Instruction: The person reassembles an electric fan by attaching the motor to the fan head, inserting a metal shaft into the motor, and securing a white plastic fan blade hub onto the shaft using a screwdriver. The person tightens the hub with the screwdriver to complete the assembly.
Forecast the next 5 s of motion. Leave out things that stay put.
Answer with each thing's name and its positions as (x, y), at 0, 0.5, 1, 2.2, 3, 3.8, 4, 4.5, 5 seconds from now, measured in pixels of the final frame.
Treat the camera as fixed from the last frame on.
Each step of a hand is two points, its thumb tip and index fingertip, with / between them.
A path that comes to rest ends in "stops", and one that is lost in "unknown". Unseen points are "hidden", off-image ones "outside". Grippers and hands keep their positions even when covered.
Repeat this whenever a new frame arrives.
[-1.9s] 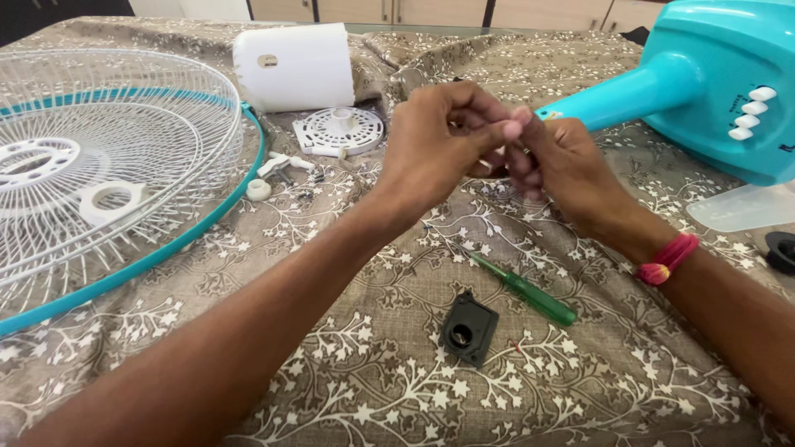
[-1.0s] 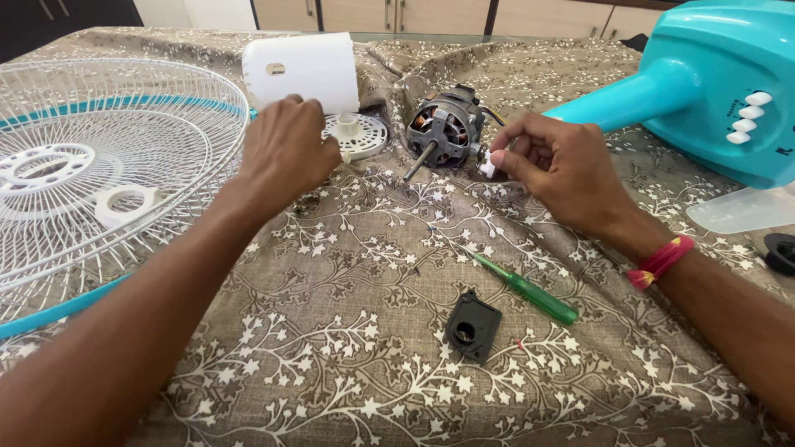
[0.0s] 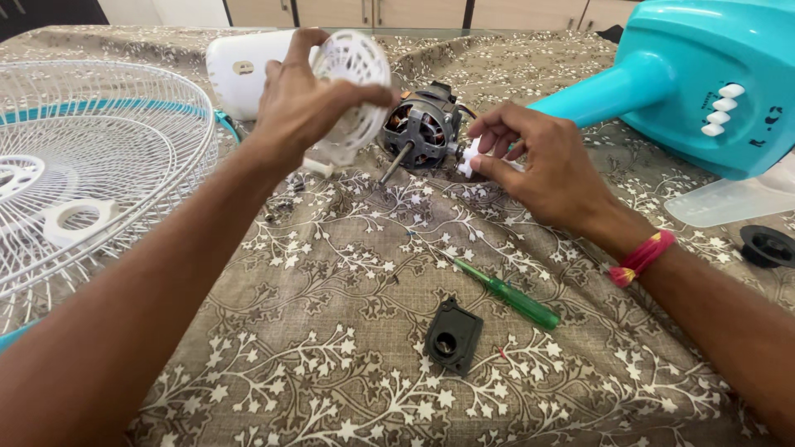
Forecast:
white perforated round motor cover: (353, 94) (363, 107) (363, 117) (421, 83) (446, 59) (443, 102) (444, 103) (451, 116) (451, 109)
metal fan motor with shaft and white bracket: (421, 127) (430, 124) (435, 124) (437, 141) (440, 134) (445, 127) (445, 128) stops
left hand: (387, 110)/(329, 48) (343, 47)/(350, 80) (331, 51)/(359, 94) (372, 78)/(396, 83) (402, 37)/(396, 62) (410, 88)/(401, 109) (413, 89)/(398, 75) (420, 94)/(408, 96) (442, 112)/(424, 112)
right hand: (473, 166)/(477, 139) (459, 182)/(483, 128) (450, 163)/(466, 144) (473, 111)/(465, 115) (472, 118)/(463, 119) (535, 60)/(478, 130) (525, 72)/(474, 107) (486, 99)/(473, 120) (490, 92)/(478, 120)

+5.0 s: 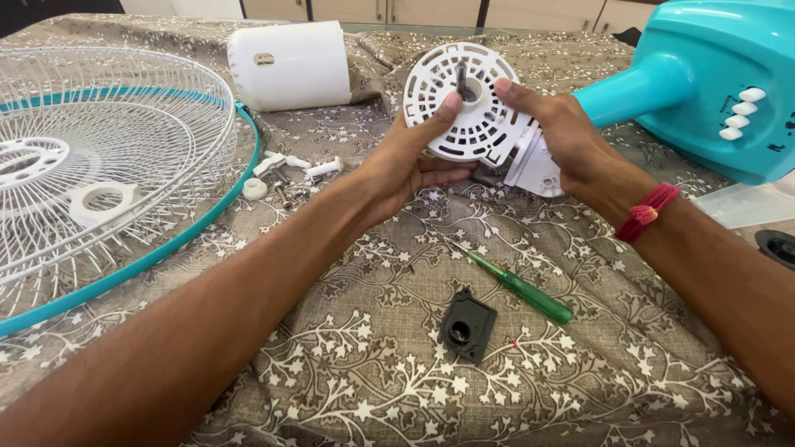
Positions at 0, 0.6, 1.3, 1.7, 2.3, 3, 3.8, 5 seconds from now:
white perforated round motor cover: (466, 103) (462, 113) (480, 99) (480, 93) (471, 96) stops
left hand: (456, 106)/(437, 106) (472, 141)/(433, 105) (465, 122)/(454, 114) (459, 106)/(436, 108) (446, 107)/(448, 125) (449, 111)/(451, 128) (457, 105)/(459, 130) (453, 104)/(451, 126)
right hand: (504, 86)/(491, 115) (493, 104)/(484, 120) (518, 78)/(502, 104) (520, 76)/(507, 102) (509, 83)/(499, 111) (509, 79)/(500, 111) (510, 84)/(502, 113) (567, 19)/(573, 29)

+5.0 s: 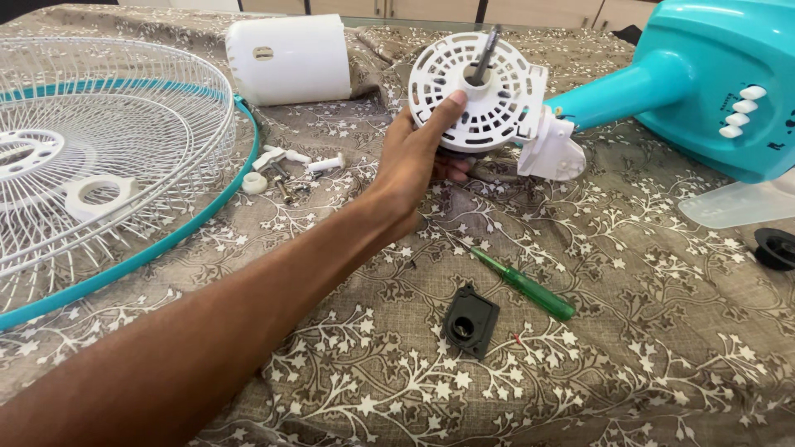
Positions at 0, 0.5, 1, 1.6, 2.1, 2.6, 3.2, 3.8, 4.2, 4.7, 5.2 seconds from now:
white perforated round motor cover: (473, 92) (458, 90) (456, 91) (460, 95) (484, 81) (465, 99) (470, 102) (471, 100) stops
small metal screw: hidden hidden hidden hidden hidden outside (455, 50) (439, 90) (440, 91) (449, 90) hidden
left hand: (457, 101)/(454, 123) (443, 97)/(442, 121) (445, 113)/(445, 129) (441, 119)/(452, 127) (443, 119)/(449, 122) (451, 112)/(447, 115) (460, 121)/(457, 122) (461, 115)/(458, 124) (466, 115)/(461, 126) stops
right hand: (575, 16)/(579, 26) (583, 2)/(581, 11) (457, 53)/(438, 56) (302, 180)/(296, 181) (319, 73)/(313, 67) outside (459, 72)/(454, 61) (452, 80)/(447, 70) (454, 85)/(447, 74) (458, 82)/(451, 69) (461, 85)/(456, 74)

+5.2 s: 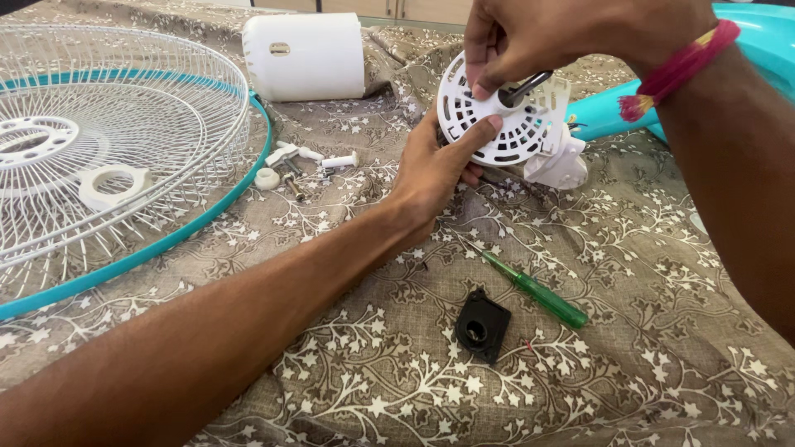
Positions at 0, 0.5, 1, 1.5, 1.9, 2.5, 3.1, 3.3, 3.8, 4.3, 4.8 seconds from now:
white perforated round motor cover: (501, 106) (497, 114) (491, 118) (495, 105) (495, 106) (488, 101) (492, 100) (499, 101) (489, 93) (511, 102) (484, 93)
left hand: (493, 122)/(481, 123) (492, 122)/(484, 121) (484, 116)/(478, 126) (483, 125)/(477, 121) (485, 126)/(473, 113) (481, 116)/(473, 120) (484, 113)/(475, 123) (491, 116)/(479, 119) (485, 110)/(464, 109) (495, 126)/(457, 110) (475, 111)/(452, 113)
right hand: (486, 89)/(482, 78) (481, 92)/(485, 70) (477, 82)/(485, 63) (524, 18)/(521, 23) (491, 68)/(496, 49) (473, 80)/(468, 73) (469, 88)/(469, 79) (473, 84)/(475, 68) (483, 64)/(483, 55) (495, 231)/(487, 227) (463, 237)/(454, 236)

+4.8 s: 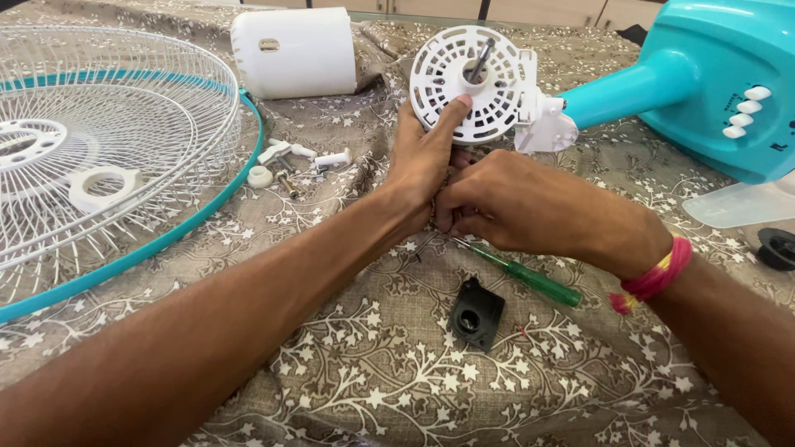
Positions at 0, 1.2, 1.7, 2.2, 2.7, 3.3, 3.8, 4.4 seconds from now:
white perforated round motor cover: (471, 84) (468, 84) (463, 84) (445, 85) (433, 90) (430, 87) stops
left hand: (462, 103)/(439, 106) (466, 103)/(445, 104) (463, 104)/(442, 104) (456, 103)/(444, 101) (458, 104)/(449, 106) (454, 107)/(446, 102) (454, 105)/(451, 108) (454, 104)/(458, 113)
right hand: (454, 229)/(445, 229) (504, 53)/(508, 52) (458, 39)/(458, 24) (442, 75)/(446, 62) (440, 82)/(442, 73) (451, 75)/(453, 65) stops

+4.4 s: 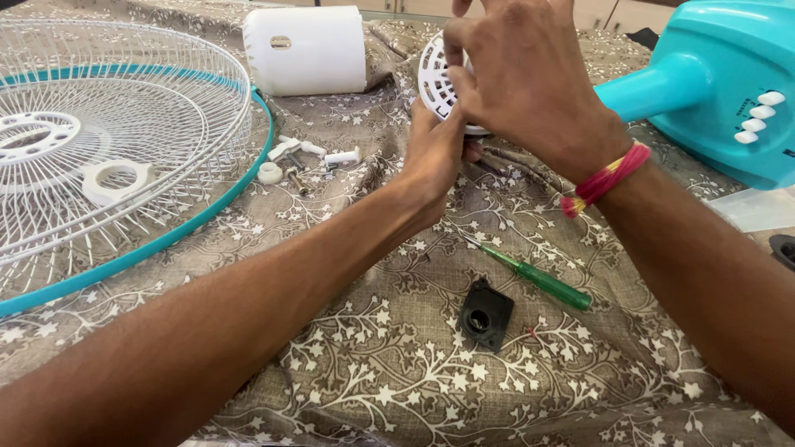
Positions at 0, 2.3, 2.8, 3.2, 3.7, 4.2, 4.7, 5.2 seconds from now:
white perforated round motor cover: (441, 84) (479, 80) stops
green screwdriver: (530, 273) hidden (475, 14) (476, 10) (475, 11) (470, 15) (464, 25) (468, 19)

